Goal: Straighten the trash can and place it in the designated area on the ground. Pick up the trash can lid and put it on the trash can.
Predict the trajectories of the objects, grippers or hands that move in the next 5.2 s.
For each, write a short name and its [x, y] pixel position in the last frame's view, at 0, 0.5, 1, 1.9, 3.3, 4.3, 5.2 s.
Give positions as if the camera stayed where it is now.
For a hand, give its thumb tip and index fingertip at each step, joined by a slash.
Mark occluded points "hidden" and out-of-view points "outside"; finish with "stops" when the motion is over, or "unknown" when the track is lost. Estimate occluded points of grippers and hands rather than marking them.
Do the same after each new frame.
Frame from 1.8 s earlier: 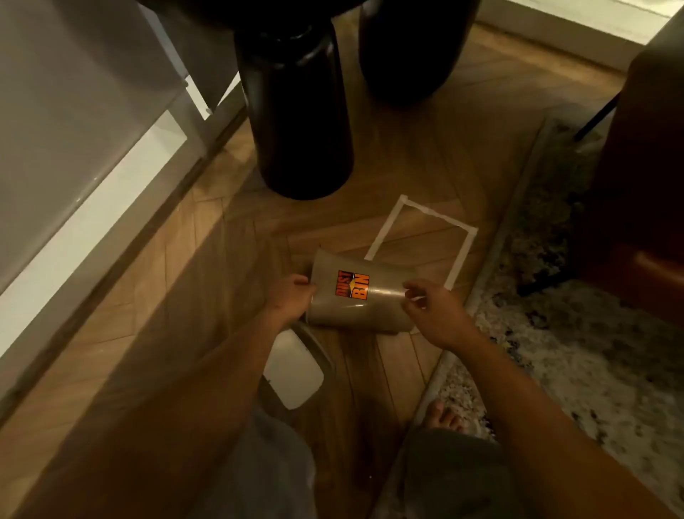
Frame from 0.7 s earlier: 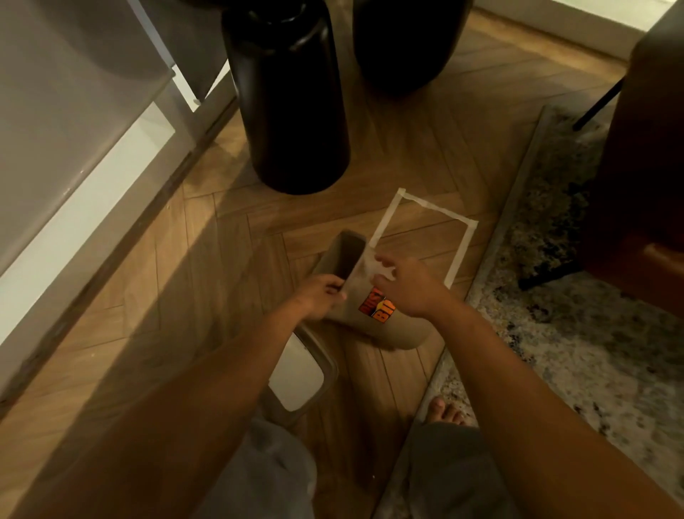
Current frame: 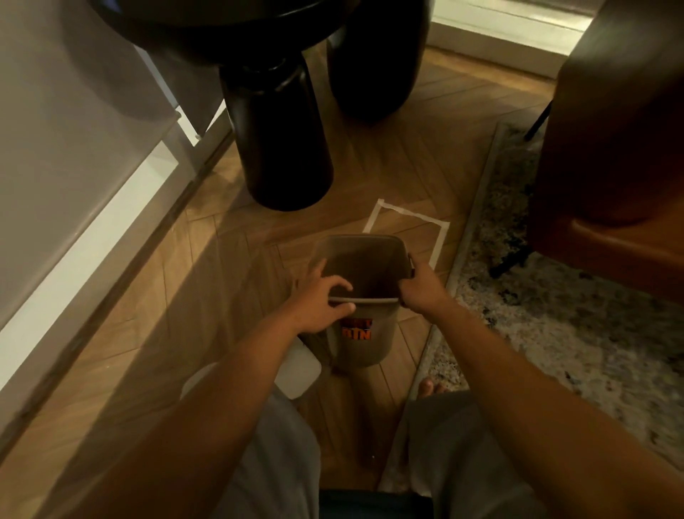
tan trash can with orange label: [360, 300] [370, 286] [377, 290] [384, 309] [377, 315] stops
tan trash can lid with white flap: [297, 368] [297, 368] [297, 368] [297, 368] [289, 365] [269, 325] [322, 266]
left hand: [355, 306]/[354, 288] [347, 288]/[324, 251] [363, 325]/[336, 261] [361, 332]/[351, 273] [243, 338]/[243, 352] [211, 290]/[220, 302] [301, 216]/[306, 222]
right hand: [398, 284]/[395, 259] [416, 289]/[419, 249] [380, 328]/[417, 275] [401, 340]/[427, 302] [279, 330]/[288, 318] [267, 286]/[277, 269] [334, 273]/[328, 278]

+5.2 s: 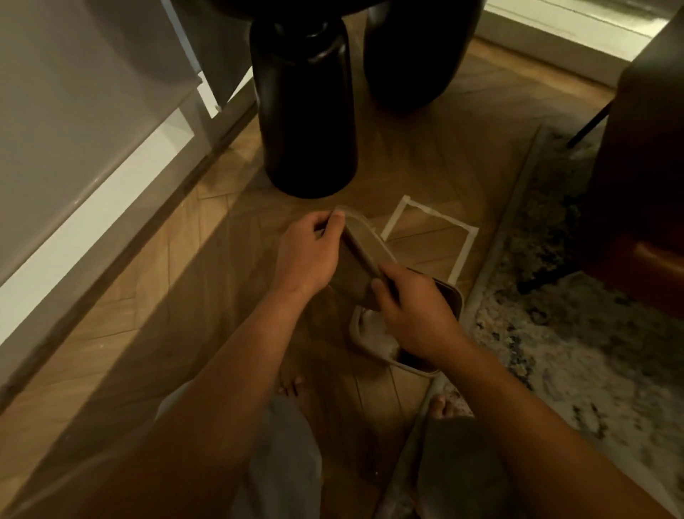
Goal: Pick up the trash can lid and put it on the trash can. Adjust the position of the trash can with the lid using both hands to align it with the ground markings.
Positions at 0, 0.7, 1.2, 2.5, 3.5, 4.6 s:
tan trash can lid with white flap: [353, 268] [443, 244] [438, 267] [415, 301] [415, 309] [421, 315]
left hand: [340, 209]/[342, 216] [386, 216]/[379, 224] [413, 226]/[393, 245] [393, 287]/[379, 279] [392, 295]/[369, 284] [391, 354]/[377, 276]
right hand: [373, 279]/[364, 285] [507, 247]/[492, 240] [507, 270]/[509, 262] [439, 319]/[452, 312] [440, 335]/[444, 336] [417, 377]/[471, 325]

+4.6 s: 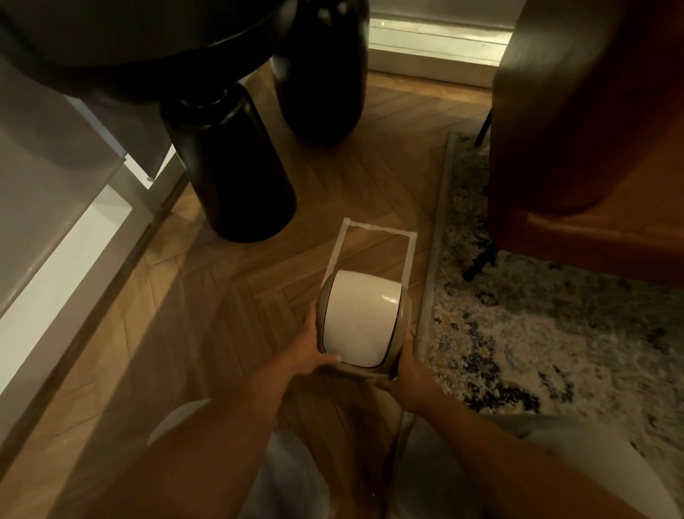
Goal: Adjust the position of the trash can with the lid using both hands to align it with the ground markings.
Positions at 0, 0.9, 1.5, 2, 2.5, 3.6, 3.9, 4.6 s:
tan trash can with orange label: [360, 338] [361, 319] [362, 303] [356, 305] [359, 296] [371, 233] [374, 226] [376, 233]
tan trash can lid with white flap: [363, 321] [362, 300] [363, 284] [356, 284] [360, 276] [375, 202] [380, 189] [382, 201]
left hand: [341, 364]/[315, 296] [340, 347]/[315, 292] [341, 331]/[316, 279] [341, 330]/[314, 277] [346, 326]/[316, 268] [356, 240]/[341, 205] [356, 222]/[347, 195] [360, 235]/[344, 205]
right hand: [371, 380]/[403, 318] [379, 349]/[404, 299] [381, 332]/[398, 280] [384, 331]/[389, 274] [380, 324]/[392, 268] [388, 244]/[405, 212] [393, 231]/[412, 202] [398, 244]/[414, 216]

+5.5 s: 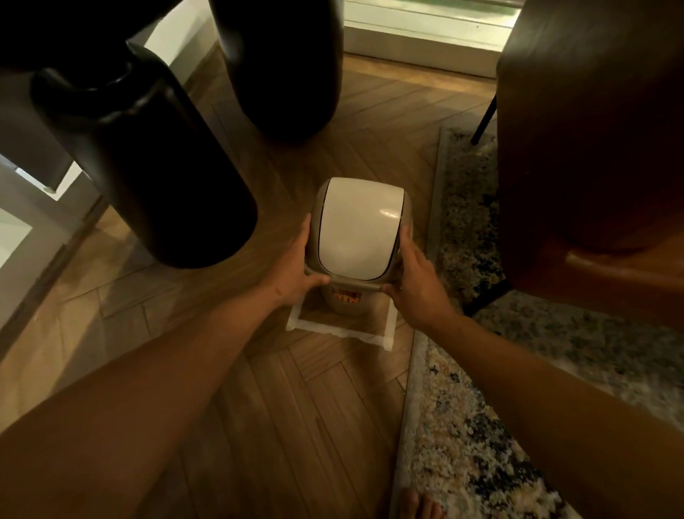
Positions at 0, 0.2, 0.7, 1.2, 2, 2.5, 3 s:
left hand: [332, 280]/[311, 210] [331, 280]/[309, 211] [332, 277]/[308, 213] [324, 274]/[308, 241] [322, 276]/[305, 239] stops
right hand: [379, 289]/[405, 219] [380, 288]/[405, 223] [381, 284]/[413, 221] [381, 285]/[397, 247] stops

